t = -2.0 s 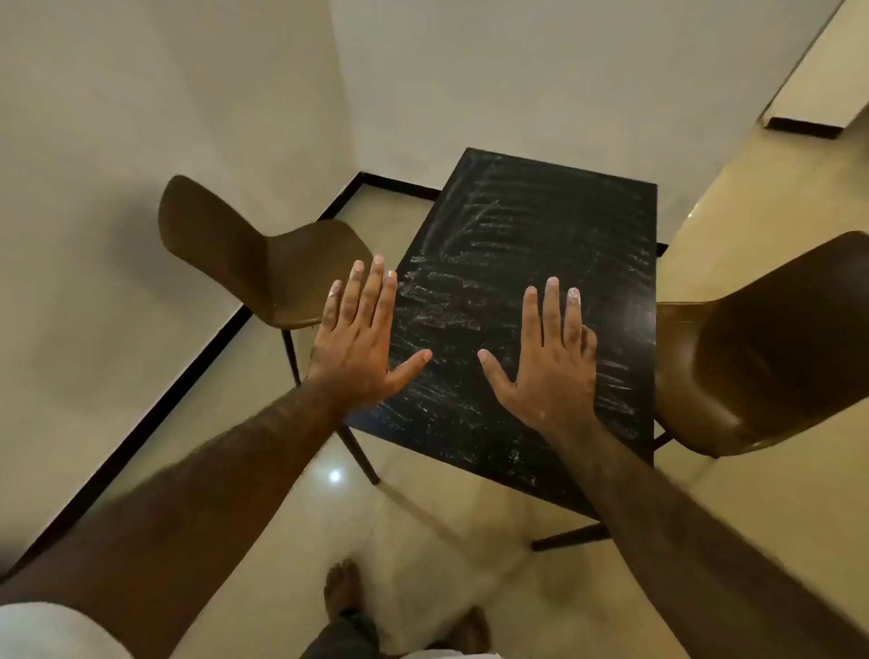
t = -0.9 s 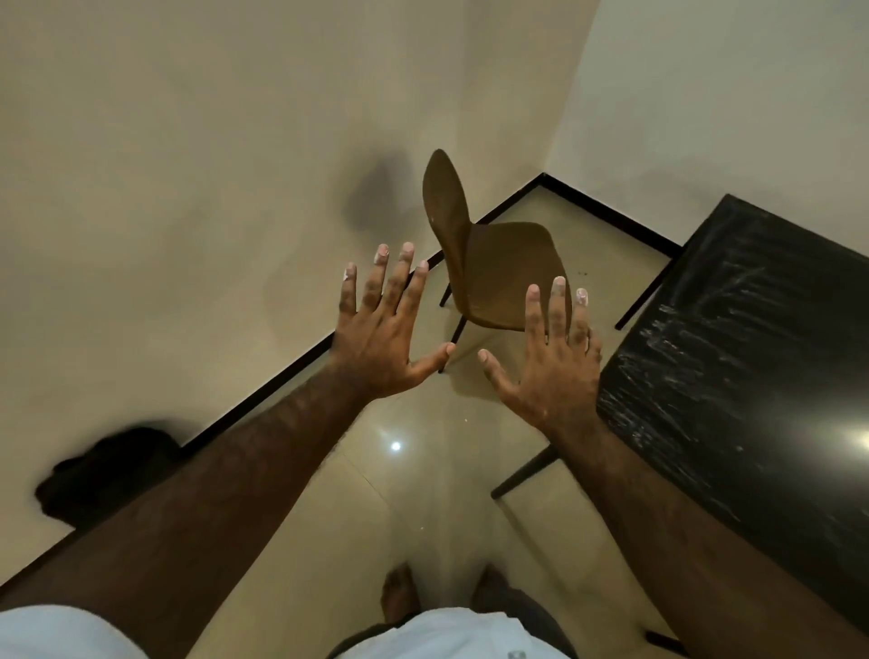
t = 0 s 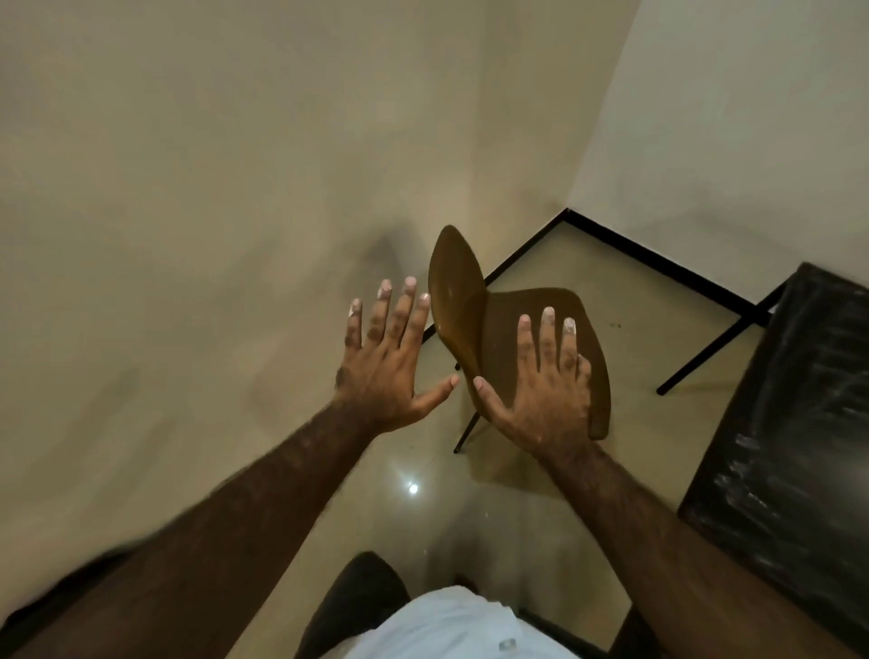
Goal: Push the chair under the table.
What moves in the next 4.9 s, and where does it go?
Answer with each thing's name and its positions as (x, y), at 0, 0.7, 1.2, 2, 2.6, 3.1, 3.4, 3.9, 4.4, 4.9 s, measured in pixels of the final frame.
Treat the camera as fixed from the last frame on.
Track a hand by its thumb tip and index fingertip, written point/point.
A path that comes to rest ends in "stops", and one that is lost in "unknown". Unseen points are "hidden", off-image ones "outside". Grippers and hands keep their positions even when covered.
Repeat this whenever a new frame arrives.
brown chair with black legs: (489, 333) (489, 333) (489, 333) (490, 339) (505, 324) (586, 330) (622, 360) (661, 381) (672, 378) (675, 376)
left hand: (454, 372)/(417, 294) (469, 230)/(464, 173) (501, 230)/(503, 179) (477, 260)/(466, 252) (489, 248)/(483, 249) (582, 248)/(577, 246) (640, 275)/(633, 272) (701, 314)/(696, 313) (713, 323)/(709, 319) (704, 324)/(695, 323)
right hand: (479, 379)/(532, 317) (478, 264)/(531, 235) (508, 268)/(558, 253) (469, 327)/(483, 384) (486, 337)/(485, 362) (548, 351)/(540, 365) (589, 385)/(571, 401) (638, 407)/(617, 424) (649, 410)/(626, 428) (652, 411)/(625, 430)

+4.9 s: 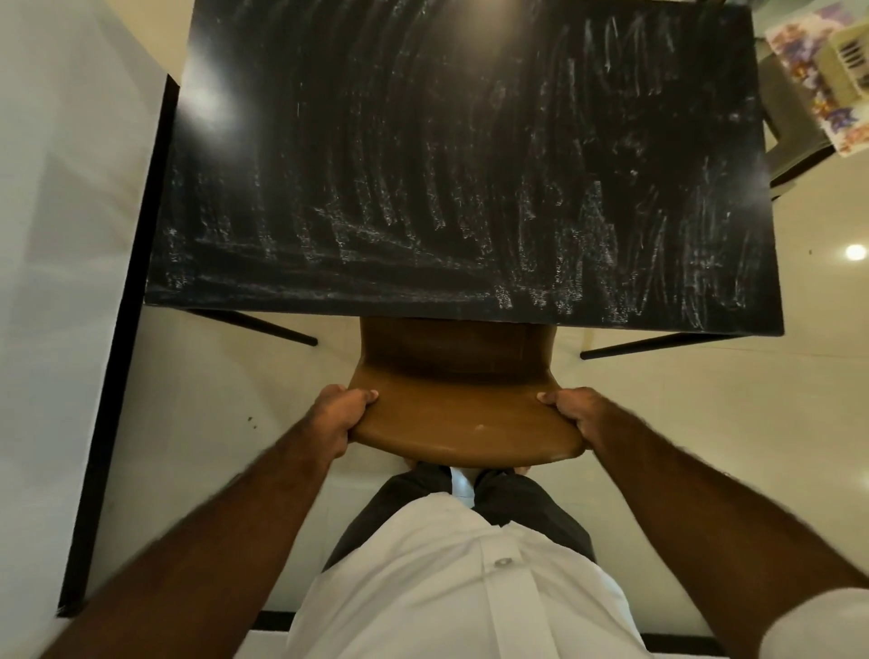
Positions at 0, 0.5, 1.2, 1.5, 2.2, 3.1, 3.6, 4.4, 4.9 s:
brown chair with black legs: (459, 387) (462, 390) (463, 398) (463, 406) (463, 406) (463, 406) (463, 406) hidden hidden
left hand: (376, 392)/(362, 397) (441, 492)/(433, 394) (419, 471)/(440, 415) (439, 477)/(446, 388) (476, 466)/(437, 356) (650, 535)/(640, 415) outside outside outside
right hand: (536, 395)/(555, 403) (469, 481)/(495, 398) (503, 494)/(489, 418) (480, 479)/(491, 387) (471, 463)/(527, 369) (669, 508)/(786, 468) outside outside outside

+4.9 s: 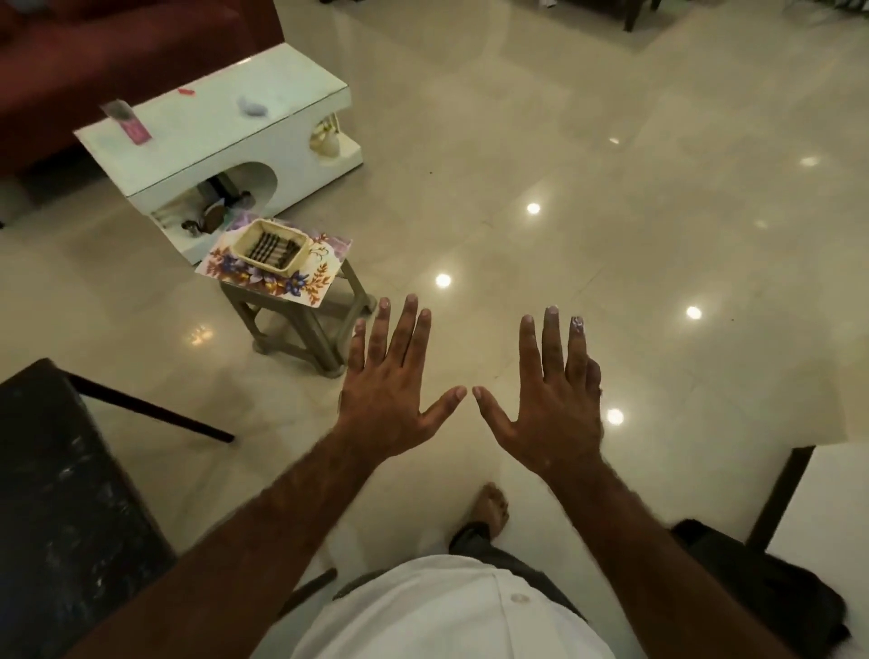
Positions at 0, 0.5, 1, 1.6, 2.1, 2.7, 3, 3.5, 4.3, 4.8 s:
left hand: (461, 391)/(421, 311) (455, 239)/(406, 192) (378, 138)/(328, 109) (337, 69)/(291, 63) (266, 60)/(221, 69) (141, 58)/(100, 81) (93, 67)/(49, 88) outside outside outside
right hand: (478, 387)/(537, 318) (465, 229)/(490, 170) (383, 130)/(391, 79) (339, 65)/(326, 32) (266, 56)/(244, 37) (144, 60)/(106, 48) (93, 65)/(43, 56) outside outside outside

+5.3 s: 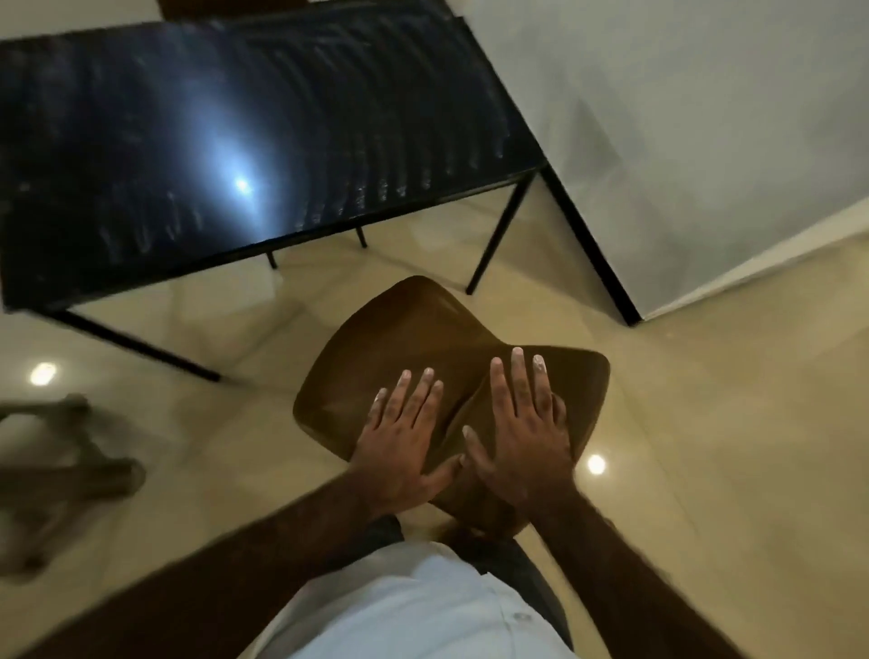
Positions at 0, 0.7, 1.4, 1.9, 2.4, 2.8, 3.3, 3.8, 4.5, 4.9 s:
brown chair with black legs: (455, 387) (455, 387) (453, 402) (433, 401) (390, 354) (359, 316) (352, 312) (346, 306) (343, 305) (340, 294)
left hand: (466, 453)/(437, 380) (477, 451)/(427, 471) (482, 473)/(472, 490) (441, 479)/(436, 488) (342, 399)/(341, 401) (275, 321)/(271, 336) (264, 303)/(263, 316) (259, 295)/(258, 307) (276, 268)/(248, 286) (316, 314)/(318, 276)
right hand: (461, 426)/(502, 359) (528, 391)/(518, 333) (545, 372)/(561, 365) (535, 369)/(544, 370) (492, 337)/(502, 343) (428, 279)/(440, 286) (407, 266)/(420, 276) (399, 255)/(410, 260) (391, 246)/(412, 252) (384, 306)/(358, 265)

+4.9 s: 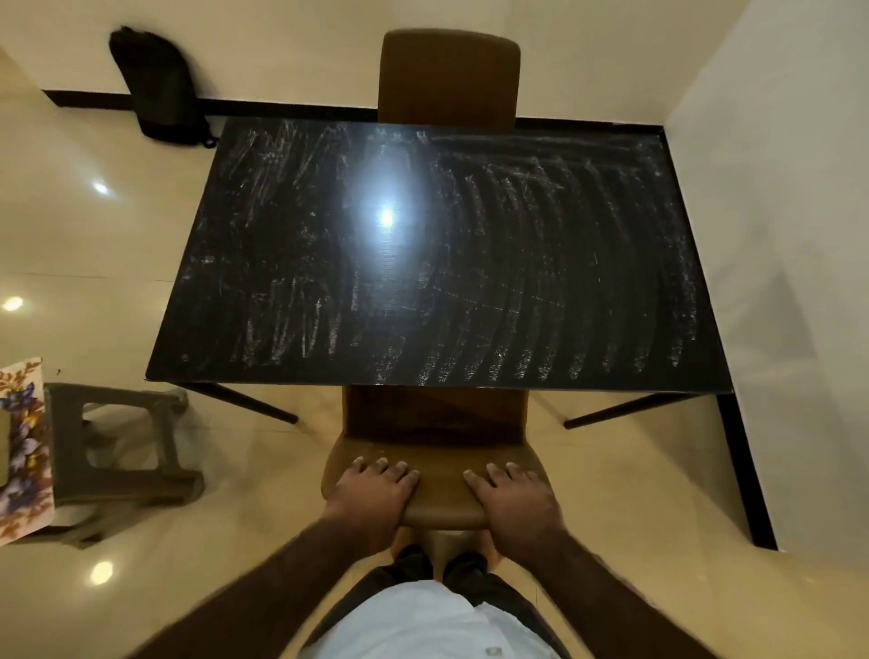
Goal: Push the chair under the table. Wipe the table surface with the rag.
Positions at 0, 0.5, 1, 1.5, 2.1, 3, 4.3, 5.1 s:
left hand: (404, 511)/(421, 458) (407, 484)/(425, 437) (412, 499)/(434, 456) (408, 497)/(429, 454) (402, 508)/(428, 462) (420, 527)/(419, 447) outside/(362, 563) outside
right hand: (479, 531)/(467, 462) (477, 492)/(474, 435) (477, 499)/(475, 438) (474, 499)/(474, 440) (476, 511)/(474, 451) (471, 535)/(479, 450) (432, 656)/(479, 549) outside

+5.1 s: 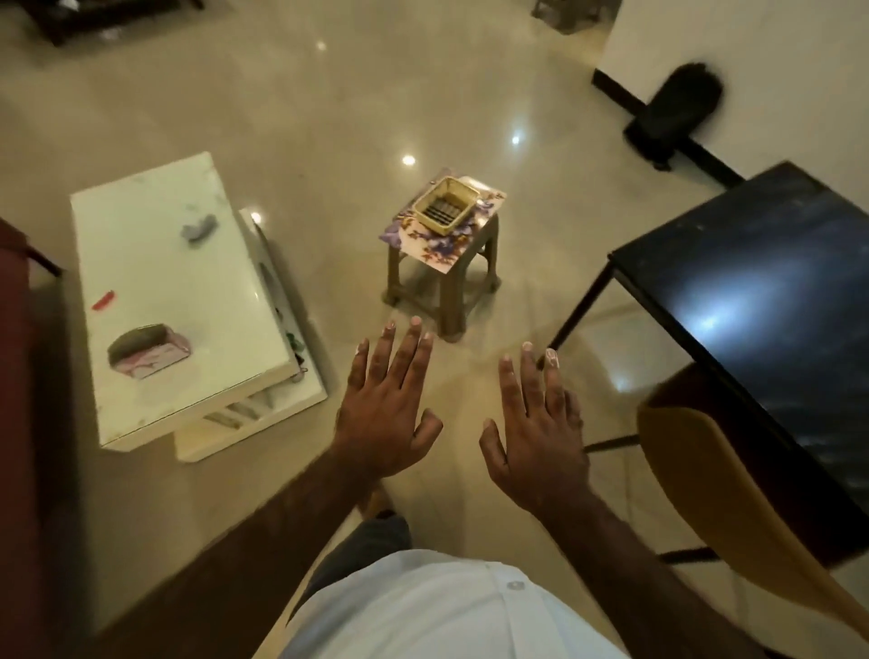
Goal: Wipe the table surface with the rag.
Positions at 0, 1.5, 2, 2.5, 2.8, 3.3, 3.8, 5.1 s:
left hand: (434, 412)/(423, 336) (330, 105)/(326, 76) (338, 44)/(347, 17) outside outside outside (612, 44)/(644, 59) (519, 137)/(491, 155)
right hand: (488, 424)/(512, 356) (354, 99)/(371, 83) (357, 53)/(378, 33) (438, 8)/outside (488, 7)/outside (556, 13)/(585, 13) (609, 58)/(630, 69) (503, 151)/(477, 160)

